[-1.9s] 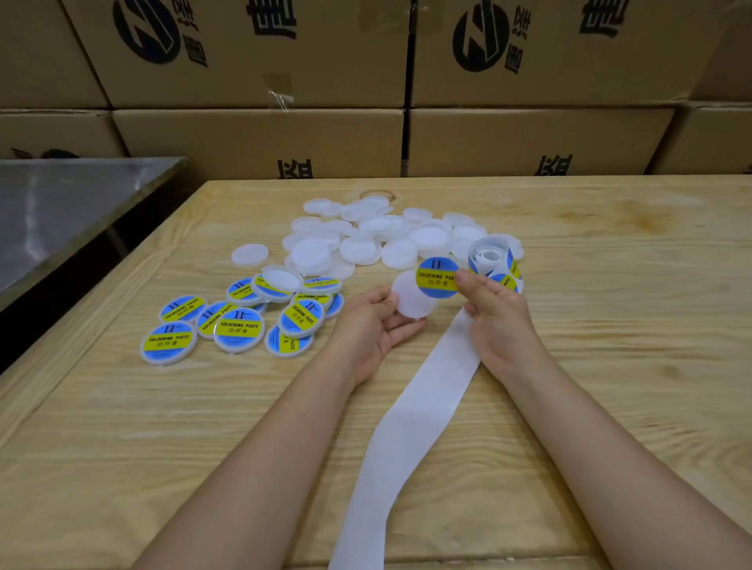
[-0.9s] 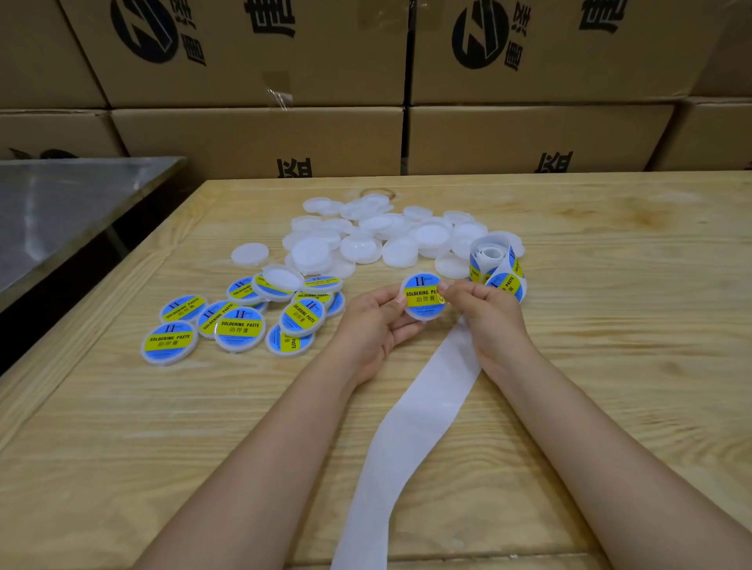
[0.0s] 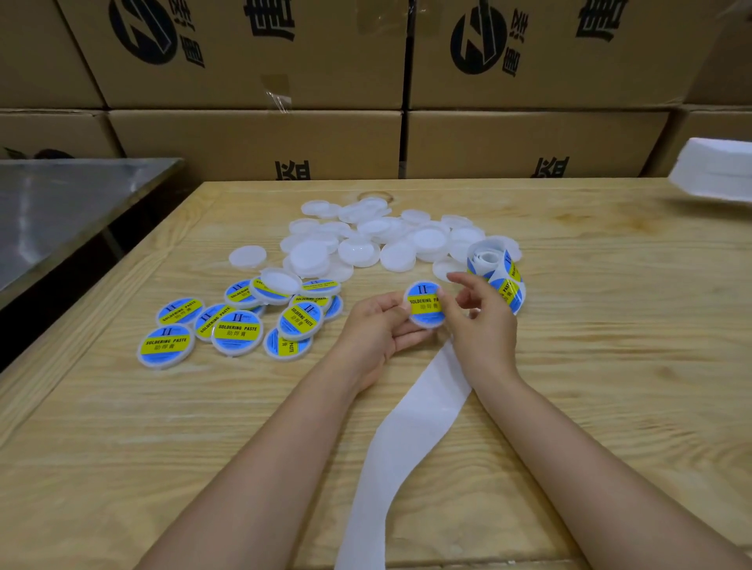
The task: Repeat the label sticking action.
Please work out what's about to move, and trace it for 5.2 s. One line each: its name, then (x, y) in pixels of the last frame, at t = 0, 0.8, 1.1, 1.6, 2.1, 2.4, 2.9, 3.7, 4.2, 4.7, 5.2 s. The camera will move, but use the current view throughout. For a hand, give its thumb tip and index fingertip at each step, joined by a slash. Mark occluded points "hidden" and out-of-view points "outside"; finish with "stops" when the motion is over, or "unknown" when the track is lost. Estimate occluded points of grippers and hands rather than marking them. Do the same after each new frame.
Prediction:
white plastic disc: (425, 303) (410, 305) (415, 304) (343, 300) (271, 296) stops
round blue and yellow label: (425, 303) (410, 305) (415, 304) (343, 300) (271, 296) stops
round blue and yellow label: hidden hidden hidden hidden hidden hidden (480, 334) (473, 329) (473, 329) (493, 329) (436, 280)
left hand: (410, 304)/(429, 300) (391, 297)/(411, 291) (393, 298)/(409, 290) (258, 281)/(254, 251) (451, 378)/(478, 372) (455, 373)/(488, 365) (469, 376)/(476, 363) (454, 360)/(466, 348) (456, 361)/(467, 350) (455, 356)/(467, 348) (447, 344)/(443, 342)
right hand: (439, 289)/(444, 272) (425, 295)/(430, 301) (452, 277)/(447, 284) (467, 284)/(453, 282) (490, 271)/(469, 285) (484, 280)/(481, 290) (498, 287)/(488, 264) (477, 315)/(482, 306) (483, 314)/(488, 309) (487, 280)/(497, 316) (450, 280)/(451, 283)

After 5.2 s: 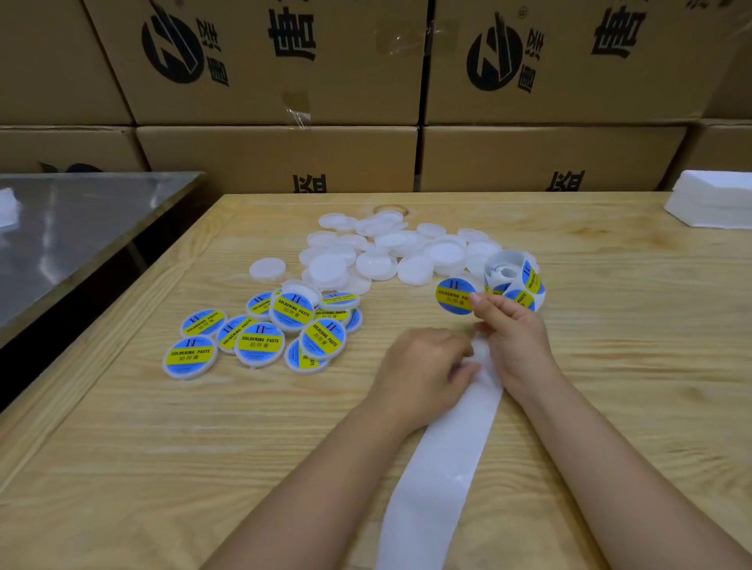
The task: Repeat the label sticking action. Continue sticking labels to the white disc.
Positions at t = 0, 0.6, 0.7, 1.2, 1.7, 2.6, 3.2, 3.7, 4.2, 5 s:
white plastic disc: (328, 269) (329, 270) (331, 271) (388, 274) (416, 329) (424, 322) (426, 325) (425, 321) (437, 333) (374, 302)
round blue and yellow label: (457, 296) (456, 296) (455, 296) (462, 262) (442, 281) (433, 320) (427, 325) (425, 321) (437, 333) (375, 302)
left hand: (467, 361)/(463, 359) (329, 277)/(318, 257) (337, 281)/(325, 261) (399, 294)/(387, 251) (405, 339)/(412, 295) (409, 327)/(414, 312) (412, 325)/(416, 313) (411, 322)/(420, 314) (427, 334)/(426, 323) (353, 289)/(369, 274)
right hand: (469, 296)/(471, 299) (467, 297)/(468, 300) (467, 298)/(469, 299) (460, 300)/(464, 273) (435, 323)/(441, 286) (448, 312)/(441, 316) (440, 313)/(441, 322) (434, 312)/(438, 298) (429, 310)/(448, 320) (471, 291)/(470, 290)

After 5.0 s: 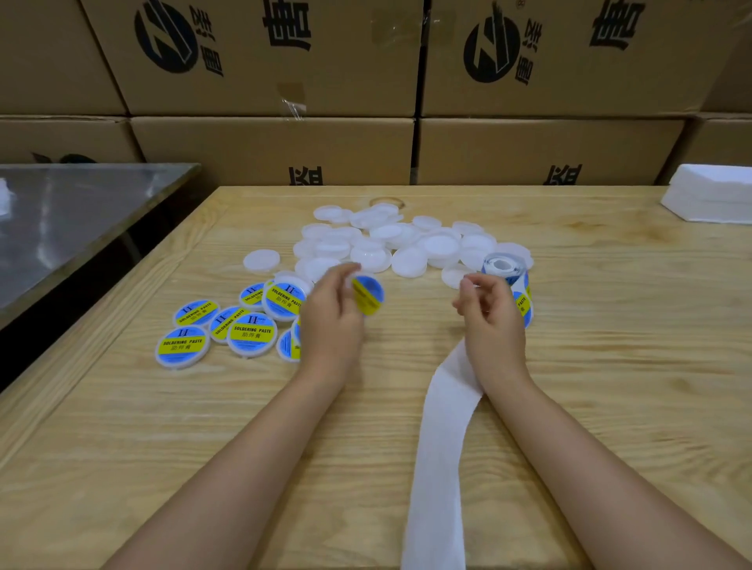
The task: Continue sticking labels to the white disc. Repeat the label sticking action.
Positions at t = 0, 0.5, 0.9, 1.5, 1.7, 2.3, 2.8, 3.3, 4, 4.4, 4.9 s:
white plastic disc: (365, 293) (338, 311) (317, 326) stops
round blue and yellow label: (367, 293) (339, 311) (317, 326) stops
white plastic disc: (456, 275) (456, 275) (456, 275) (456, 275) (456, 275) (456, 275) (456, 275) (456, 275) (456, 275) (456, 275) (455, 294)
round blue and yellow label: hidden hidden hidden (491, 344) (491, 344) (491, 344) (477, 369) (476, 363) (485, 288) (463, 285) (483, 277)
left hand: (345, 280)/(361, 265) (336, 298)/(352, 267) (468, 409)/(481, 388) (470, 407)/(479, 393) (472, 426)/(480, 400) (479, 404)/(481, 347) (471, 387)/(472, 332) (475, 391)/(474, 334) (488, 413)/(480, 342) (478, 347)/(450, 310) (441, 305)/(445, 286)
right hand: (463, 282)/(461, 281) (485, 288)/(465, 291) (499, 283)/(478, 284) (511, 302)/(491, 269) (510, 304)/(494, 272) (503, 295)/(492, 278) (471, 369)/(497, 361) (472, 362)/(484, 351) (498, 289)/(493, 298) (476, 289)/(479, 298) (493, 291)/(501, 295)

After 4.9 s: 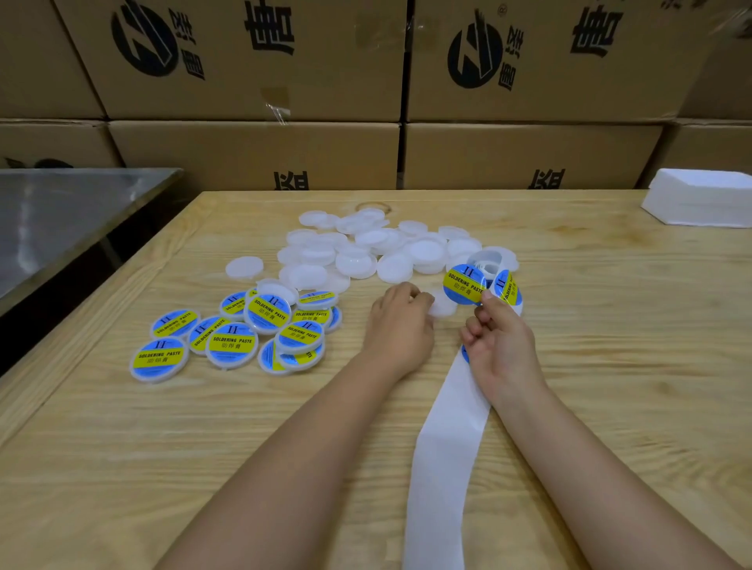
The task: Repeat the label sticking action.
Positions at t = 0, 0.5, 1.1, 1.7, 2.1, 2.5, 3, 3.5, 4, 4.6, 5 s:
white plastic disc: (438, 302) (415, 324) (409, 323) (414, 329) (414, 330) (413, 330) (413, 323) (421, 332) (405, 322) (341, 288) (312, 304)
round blue and yellow label: (465, 284) (439, 266) (451, 261) (419, 317) (415, 327) (413, 329) (413, 323) (422, 331) (405, 321) (341, 288) (313, 304)
left hand: (427, 311)/(430, 292) (404, 300)/(405, 308) (389, 313)/(404, 309) (394, 310)/(405, 316) (395, 310)/(405, 317) (396, 312)/(405, 321) (396, 309)/(403, 319) (405, 318)/(410, 324) (387, 302)/(398, 303) (316, 261)/(331, 251) (254, 299)/(257, 270)
right hand: (478, 297)/(485, 301) (431, 317)/(440, 277) (436, 306)/(452, 273) (432, 308)/(433, 319) (428, 316)/(427, 322) (423, 317)/(428, 326) (423, 313)/(426, 309) (415, 309)/(433, 318) (417, 313)/(423, 317) (451, 295)/(446, 280) (460, 299)/(450, 287)

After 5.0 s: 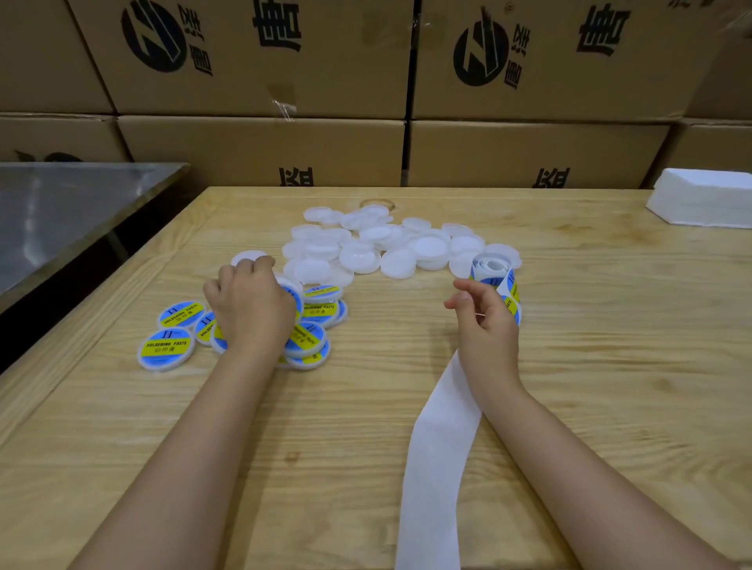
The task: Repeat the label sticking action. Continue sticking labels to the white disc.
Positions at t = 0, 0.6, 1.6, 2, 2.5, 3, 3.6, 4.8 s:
white plastic disc: (319, 295) (278, 318) stops
round blue and yellow label: (319, 295) (278, 318) stops
white plastic disc: (398, 263) (398, 263) (398, 263) (398, 263) (398, 263) (398, 263) (398, 263) (416, 306)
round blue and yellow label: hidden hidden (461, 375) (458, 370) (459, 366) (465, 365) (437, 285) (454, 281)
left hand: (259, 292)/(262, 263) (450, 386)/(468, 381) (455, 387)/(468, 346) (454, 387)/(453, 316) (454, 381)/(451, 314) (458, 385)/(454, 311) (460, 389)/(457, 334) (422, 310)/(410, 302)
right hand: (463, 294)/(452, 282) (482, 298)/(466, 283) (496, 299)/(485, 276) (455, 360)/(463, 341) (454, 365)/(464, 352) (469, 347)/(477, 353) (449, 288)/(452, 293) (467, 287)/(467, 289)

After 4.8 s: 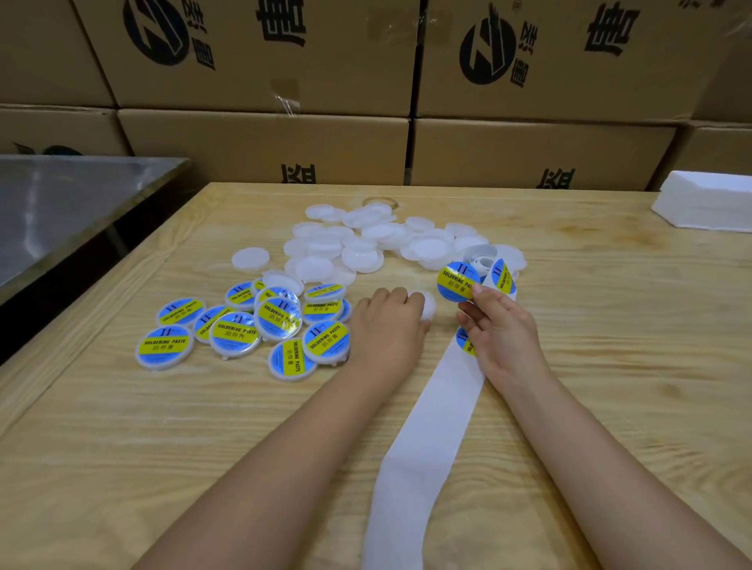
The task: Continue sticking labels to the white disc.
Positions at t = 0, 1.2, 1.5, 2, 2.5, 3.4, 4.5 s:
white plastic disc: (419, 307) (414, 308) (413, 306) (422, 311) (420, 313) (446, 316) (421, 307)
round blue and yellow label: (459, 282) (444, 253) (426, 305) (424, 308) (420, 313) (445, 315) (421, 307)
left hand: (425, 311)/(413, 303) (393, 307)/(408, 302) (391, 304)/(408, 300) (399, 307)/(413, 303) (401, 310)/(417, 305) (425, 312)/(438, 309) (396, 299)/(411, 292)
right hand: (471, 288)/(472, 290) (443, 296)/(455, 268) (445, 299)/(436, 302) (440, 300)/(434, 309) (434, 303)/(441, 311) (452, 288)/(463, 302) (450, 293)/(459, 274)

